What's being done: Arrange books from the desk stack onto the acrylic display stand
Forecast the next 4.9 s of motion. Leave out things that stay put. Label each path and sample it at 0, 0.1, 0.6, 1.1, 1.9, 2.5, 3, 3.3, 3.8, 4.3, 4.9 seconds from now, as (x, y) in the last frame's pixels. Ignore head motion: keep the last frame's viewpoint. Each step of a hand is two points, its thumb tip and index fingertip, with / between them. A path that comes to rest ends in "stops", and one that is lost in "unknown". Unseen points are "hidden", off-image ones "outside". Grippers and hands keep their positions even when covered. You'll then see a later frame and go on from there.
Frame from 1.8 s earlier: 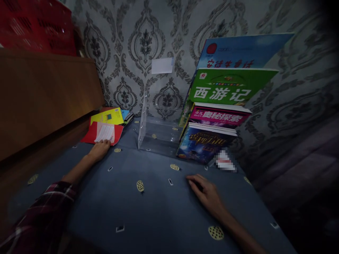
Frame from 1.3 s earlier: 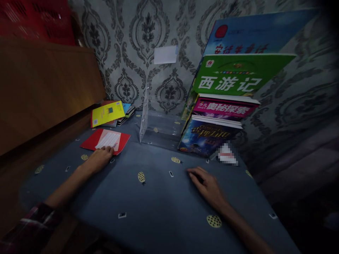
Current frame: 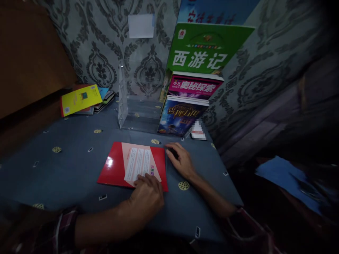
red picture puzzle book: (135, 166) (139, 168) (142, 169) (171, 172) (172, 171) (173, 170) (171, 171) (173, 171) (163, 167) stops
left hand: (153, 189)/(155, 178) (158, 192)/(163, 181) (119, 166)/(120, 157) (146, 174)/(148, 166) (140, 150)/(147, 146) (140, 149)/(145, 145) (144, 153)/(146, 148) (147, 158)/(147, 148) (146, 150)/(147, 146) (167, 157)/(172, 156) (184, 182)/(197, 182)
right hand: (167, 150)/(163, 147) (165, 153)/(161, 148) (161, 164)/(158, 155) (180, 165)/(177, 157) (153, 164)/(147, 157) (146, 188)/(137, 183) (167, 183)/(162, 163) (175, 174)/(172, 158) (184, 159)/(178, 154) (201, 149)/(192, 149) (201, 150)/(190, 152)

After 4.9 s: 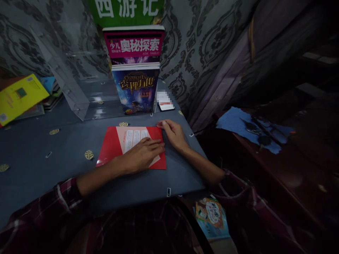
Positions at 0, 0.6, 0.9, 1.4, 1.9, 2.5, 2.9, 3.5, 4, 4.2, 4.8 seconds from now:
red picture puzzle book: (133, 147) (129, 150) (123, 151) (126, 151) (125, 151) (123, 150) (119, 149) (117, 150) (118, 147) (116, 148) (105, 151)
left hand: (154, 155)/(165, 151) (144, 190)/(155, 189) (125, 178)/(126, 183) (109, 137)/(110, 129) (116, 146)/(121, 139) (128, 180)/(144, 173) (122, 180)/(130, 170) (118, 178)/(128, 172) (132, 187)/(137, 172) (136, 189)/(132, 176) (132, 159)/(129, 156)
right hand: (162, 120)/(156, 125) (164, 146)/(159, 145) (155, 178)/(145, 176) (114, 142)/(108, 133) (135, 130)/(132, 122) (136, 131)/(133, 123) (139, 134)/(136, 127) (137, 151)/(132, 151) (141, 135)/(137, 129) (141, 132)/(138, 128) (136, 141)/(136, 145)

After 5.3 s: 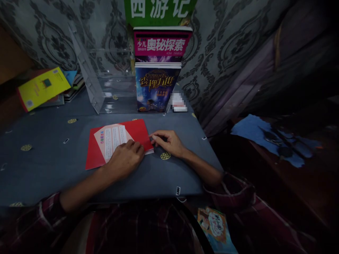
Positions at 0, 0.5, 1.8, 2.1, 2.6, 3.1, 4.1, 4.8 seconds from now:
red picture puzzle book: (119, 143) (118, 143) (118, 144) (119, 147) (117, 151) (109, 126) (117, 111) outside
left hand: (141, 152)/(140, 153) (143, 153)/(140, 153) (103, 135)/(102, 130) (107, 139)/(104, 131) (99, 136)/(110, 126) (60, 109)/(90, 114) (92, 101)/(106, 108) outside
right hand: (152, 137)/(147, 139) (149, 144)/(148, 150) (126, 137)/(124, 128) (125, 143)/(122, 137) (116, 184)/(105, 159) (124, 138)/(119, 134) (126, 92)/(125, 94) outside

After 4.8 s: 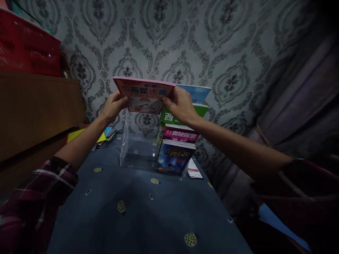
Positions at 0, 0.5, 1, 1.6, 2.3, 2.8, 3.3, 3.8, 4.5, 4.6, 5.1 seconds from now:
red picture puzzle book: (144, 95) (142, 99) (144, 104) (145, 104) (145, 104) (144, 104) (146, 103) stops
left hand: (130, 97)/(131, 92) (131, 99)/(131, 96) (136, 102)/(135, 100) (133, 100)/(133, 103) (132, 100)/(134, 103) (133, 99)/(135, 103) (134, 99)/(135, 103) (132, 102)/(132, 104) (127, 110)/(126, 108) (116, 120)/(117, 118) (97, 145)/(94, 140)
right hand: (162, 98)/(158, 92) (157, 98)/(154, 94) (158, 90)/(156, 85) (159, 91)/(155, 87) (159, 94)/(155, 87) (159, 97)/(156, 96) (160, 110)/(153, 107) (162, 110)/(155, 108) (153, 132)/(145, 130) (149, 151)/(142, 150) (143, 196)/(136, 193)

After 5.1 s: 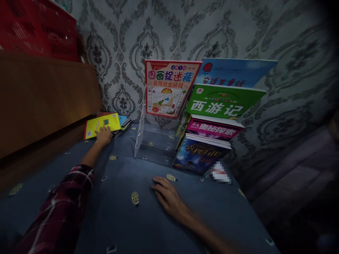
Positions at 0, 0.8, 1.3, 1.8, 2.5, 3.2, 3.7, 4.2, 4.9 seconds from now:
yellow book: (102, 125) (101, 135) (103, 151) (105, 155) (113, 183) (156, 211) (166, 218) (163, 214) (163, 214)
left hand: (113, 134)/(110, 129) (102, 146)/(105, 143) (95, 163)/(102, 157) (100, 148)/(95, 144) (108, 170)/(104, 161) (134, 193)/(135, 182) (149, 197)/(151, 187) (139, 174)/(143, 174) (140, 175)/(144, 175)
right hand: (158, 192)/(150, 189) (157, 191)/(150, 188) (157, 191)/(150, 189) (157, 191)/(149, 188) (157, 190)/(150, 186) (168, 204)/(160, 197) (169, 208)/(163, 197) (149, 228)/(140, 216) (139, 209)/(133, 193)

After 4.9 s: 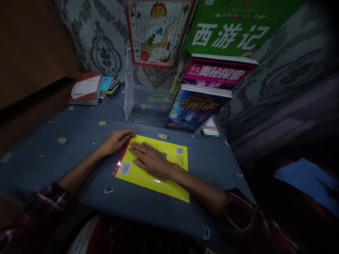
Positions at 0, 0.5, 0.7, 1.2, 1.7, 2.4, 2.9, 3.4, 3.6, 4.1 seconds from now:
yellow book: (154, 164) (153, 165) (153, 164) (154, 164) (153, 163) (152, 164) (157, 163) (159, 169) (158, 169) (156, 167)
left hand: (131, 135)/(136, 136) (133, 136)/(136, 137) (134, 138)/(136, 136) (175, 161)/(181, 154) (180, 189)/(191, 189) (180, 204)/(192, 202) (161, 207)/(173, 218) (147, 187)/(148, 196) (145, 157)/(151, 159) (144, 143)/(146, 133)
right hand: (132, 162)/(126, 151) (170, 162)/(166, 149) (180, 162)/(174, 151) (191, 154)/(182, 146) (189, 156)/(181, 148) (183, 161)/(176, 152) (191, 180)/(184, 166) (185, 222)/(175, 210) (181, 191)/(174, 188) (143, 145)/(143, 136)

